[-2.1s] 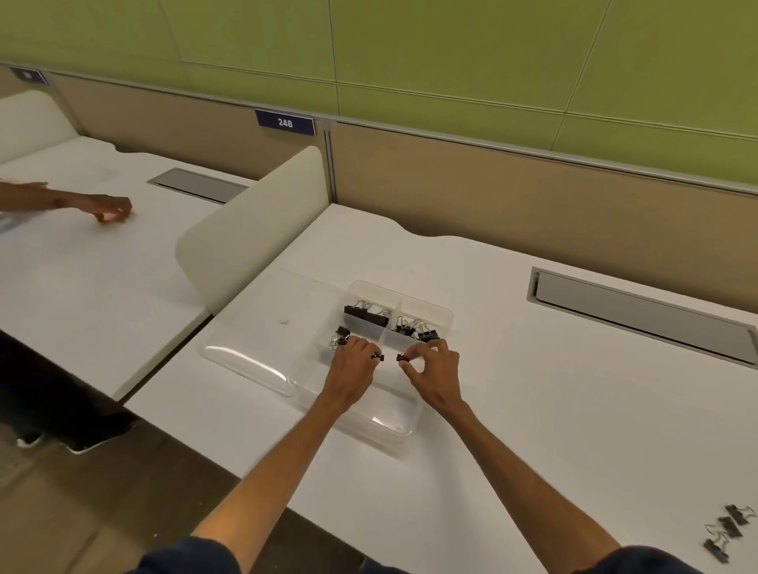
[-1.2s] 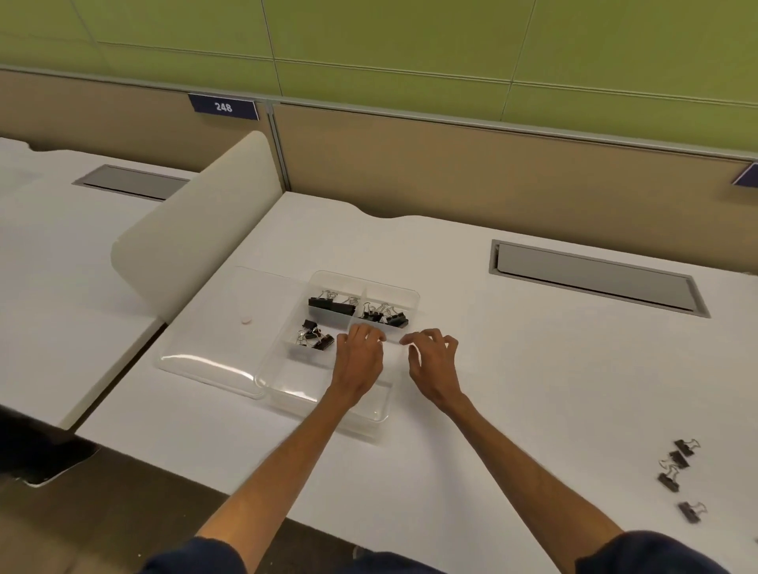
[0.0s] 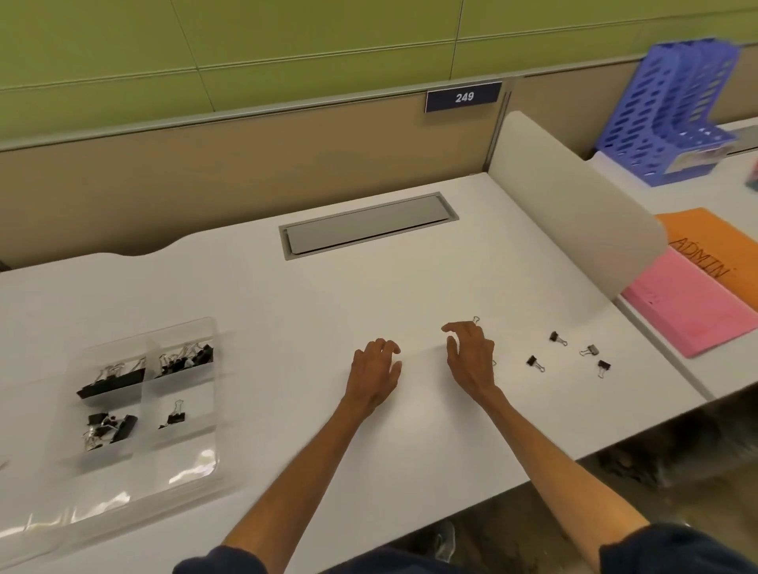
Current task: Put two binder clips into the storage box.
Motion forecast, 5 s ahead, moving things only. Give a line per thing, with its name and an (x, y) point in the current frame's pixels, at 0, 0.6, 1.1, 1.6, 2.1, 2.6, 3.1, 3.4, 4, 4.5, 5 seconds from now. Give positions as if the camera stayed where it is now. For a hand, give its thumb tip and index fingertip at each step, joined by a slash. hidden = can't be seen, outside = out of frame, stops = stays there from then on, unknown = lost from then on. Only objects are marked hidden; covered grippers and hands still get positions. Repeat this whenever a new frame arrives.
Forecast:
black binder clip: (468, 357) (468, 357) (463, 358) (436, 350) (353, 345) (258, 348) (194, 376) (173, 397) (166, 410) stops
black binder clip: (472, 339) (480, 340) (488, 345) (457, 345) (367, 342) (277, 354) (204, 379) (188, 391) (171, 419) hidden hidden
left hand: (396, 360)/(395, 350) (468, 366)/(470, 344) (458, 357)/(458, 352) (429, 353)/(433, 345) (348, 350)/(347, 343) (247, 359)/(251, 350) (181, 386)/(188, 380) (155, 408)/(162, 402) (137, 427)/(146, 410) (199, 381)/(206, 373) (300, 359)/(303, 354)
right hand: (456, 342)/(444, 333) (492, 342)/(478, 339) (498, 355)/(479, 342) (463, 351)/(453, 339) (369, 349)/(365, 337) (280, 359)/(275, 349) (205, 386)/(202, 372) (191, 395)/(187, 380) (205, 388)/(186, 378) (263, 364)/(248, 356) (354, 343)/(343, 335)

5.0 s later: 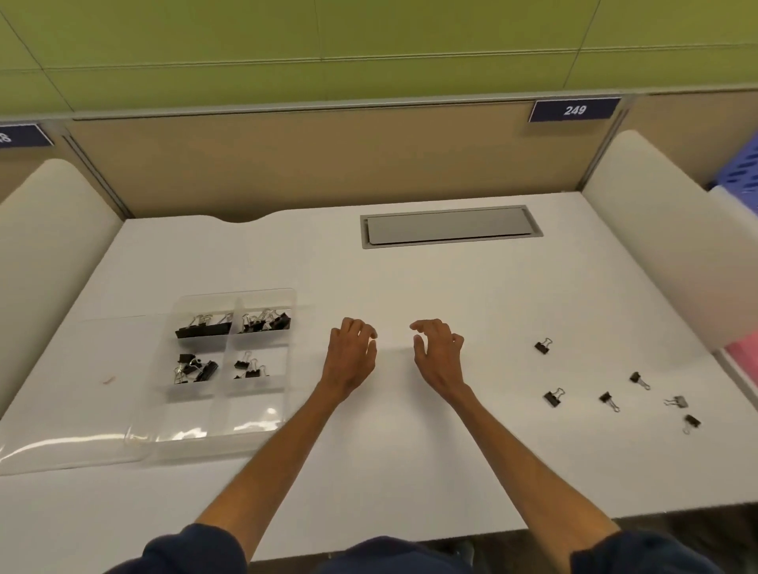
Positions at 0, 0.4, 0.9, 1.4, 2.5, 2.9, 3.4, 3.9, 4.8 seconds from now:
black binder clip: (542, 347) (542, 347) (542, 347) (556, 346) (525, 360) (461, 342) (382, 331) (295, 338) (267, 358)
black binder clip: (553, 398) (553, 398) (553, 398) (553, 398) (501, 359) (436, 347) (352, 333) (270, 345) hidden
left hand: (368, 343)/(371, 340) (430, 350)/(431, 345) (481, 352)/(482, 348) (518, 366)/(510, 358) (507, 365)/(511, 365) (440, 353)/(442, 348) (358, 334)/(353, 329) (275, 344)/(266, 337) (236, 361)/(239, 353)
right hand: (421, 339)/(412, 330) (491, 348)/(482, 338) (542, 356)/(541, 344) (563, 350)/(554, 346) (531, 366)/(529, 357) (466, 347)/(466, 339) (383, 336)/(384, 330) (291, 343)/(292, 332) (284, 348)/(270, 341)

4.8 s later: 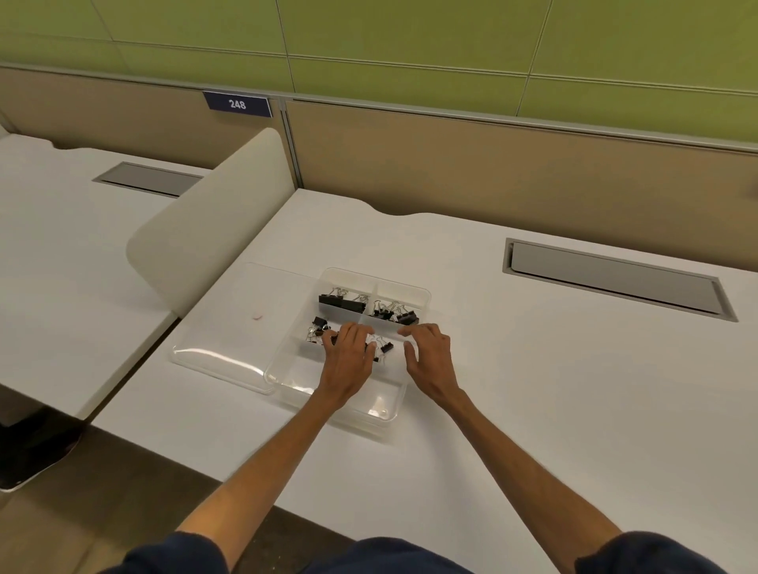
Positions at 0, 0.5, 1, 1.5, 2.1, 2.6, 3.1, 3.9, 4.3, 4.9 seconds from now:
black binder clip: outside outside outside outside outside (756, 531) (753, 533) (742, 533) (724, 516) (634, 452)
black binder clip: outside outside outside outside outside outside outside outside outside (668, 469)
left hand: (368, 342)/(370, 335) (448, 355)/(450, 350) (566, 417)/(567, 411) (692, 499)/(696, 488) outside outside/(746, 531) outside (748, 539)/outside (732, 521)/(753, 501) (646, 466)/(656, 463)
right hand: (411, 346)/(401, 334) (501, 372)/(490, 360) (645, 443)/(632, 427) outside outside outside outside outside outside (677, 483)/(671, 466)

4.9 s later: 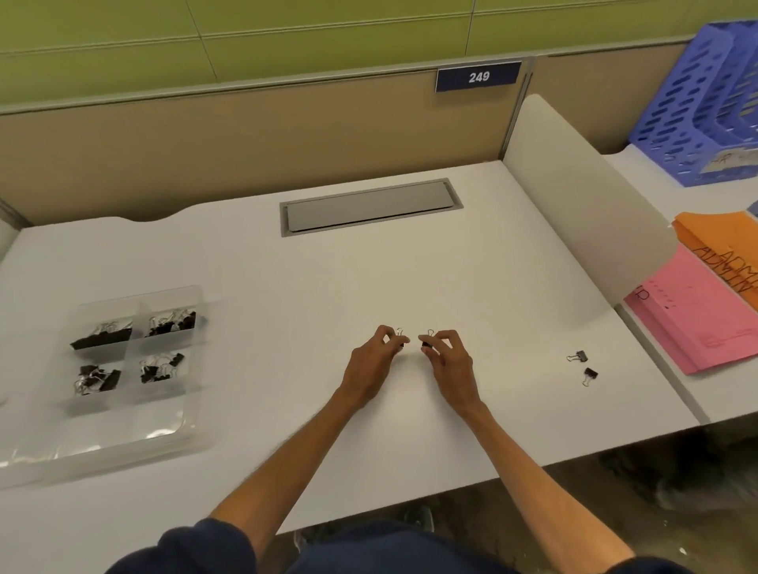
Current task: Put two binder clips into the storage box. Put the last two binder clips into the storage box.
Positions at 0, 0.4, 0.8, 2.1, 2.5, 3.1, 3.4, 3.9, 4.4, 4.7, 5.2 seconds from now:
black binder clip: (400, 342) (346, 337) (280, 339) hidden hidden (61, 451) stops
black binder clip: (426, 342) (372, 333) (304, 335) (87, 420) (75, 441) stops
left hand: (401, 350)/(410, 344) (339, 351)/(347, 338) (272, 350)/(279, 337) (34, 440)/(41, 428) (23, 453)/(27, 443) (112, 382)/(120, 380) (191, 357)/(198, 355) (307, 354)/(312, 350) (398, 358)/(404, 352) (447, 360)/(453, 354) (538, 365)/(540, 340)
right hand: (429, 350)/(422, 339) (373, 343)/(365, 335) (301, 344)/(295, 336) (63, 430)/(63, 413) (76, 429)/(62, 419) (165, 363)/(150, 365) (244, 343)/(232, 342) (364, 341)/(354, 338) (463, 357)/(453, 350) (522, 369)/(514, 359) (588, 374)/(599, 366)

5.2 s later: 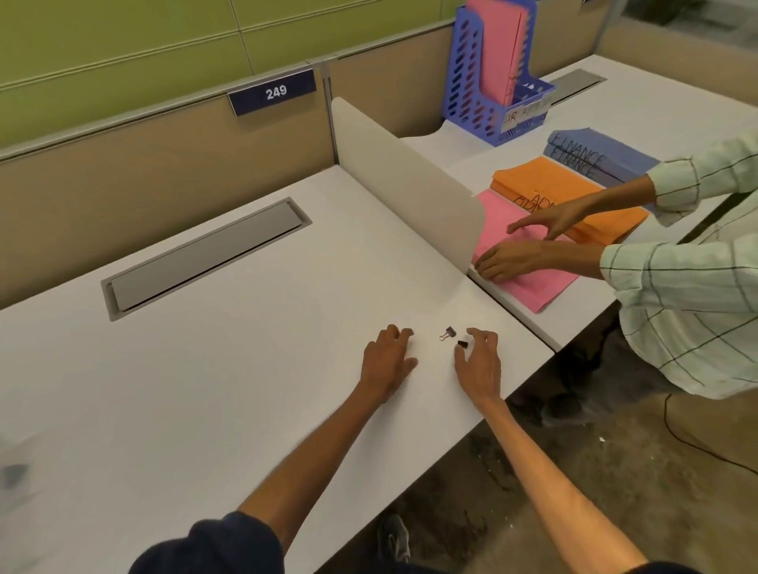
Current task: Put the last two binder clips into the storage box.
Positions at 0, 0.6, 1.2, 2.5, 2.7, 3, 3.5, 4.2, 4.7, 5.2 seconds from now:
dark grey binder clip: (450, 333) (440, 337) (429, 342) (267, 369) (226, 379) (150, 406) outside outside outside hidden
black binder clip: (463, 344) (466, 343) (466, 342) (307, 357) (266, 362) (202, 378) (65, 452) outside outside outside
left hand: (414, 358)/(409, 333) (431, 345)/(441, 335) (415, 345)/(423, 340) (258, 375)/(265, 371) (218, 390)/(221, 384) (147, 421)/(144, 412) outside outside outside outside
right hand: (459, 347)/(467, 335) (463, 346)/(462, 341) (466, 344)/(463, 336) (304, 365)/(293, 361) (264, 374)/(254, 371) (198, 393)/(185, 391) (48, 477)/(31, 473) outside outside outside

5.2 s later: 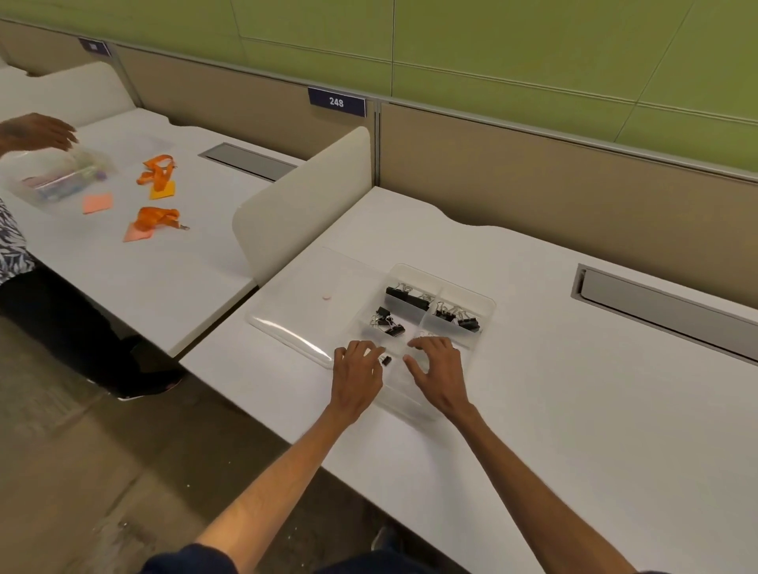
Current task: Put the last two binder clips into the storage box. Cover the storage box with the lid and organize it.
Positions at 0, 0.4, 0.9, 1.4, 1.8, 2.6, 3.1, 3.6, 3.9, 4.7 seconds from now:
clear plastic lid: (320, 305) (320, 305) (320, 305) (320, 305) (320, 305) (316, 297) (328, 260) (375, 261) (395, 264) (421, 329)
left hand: (372, 365)/(383, 353) (379, 368)/(377, 354) (354, 321)/(358, 316) (298, 300)/(295, 290) (293, 309)/(262, 289) (273, 272)/(267, 278) (288, 220)/(309, 230) (335, 268)/(341, 280) (339, 277)/(338, 295) (343, 316)/(353, 311)
right hand: (407, 357)/(410, 347) (416, 366)/(421, 352) (413, 324)/(421, 327) (328, 297)/(341, 295) (296, 325)/(318, 308) (292, 301)/(316, 299) (316, 219)/(327, 230) (373, 252)/(379, 244) (409, 278)/(413, 266) (457, 369)/(460, 368)

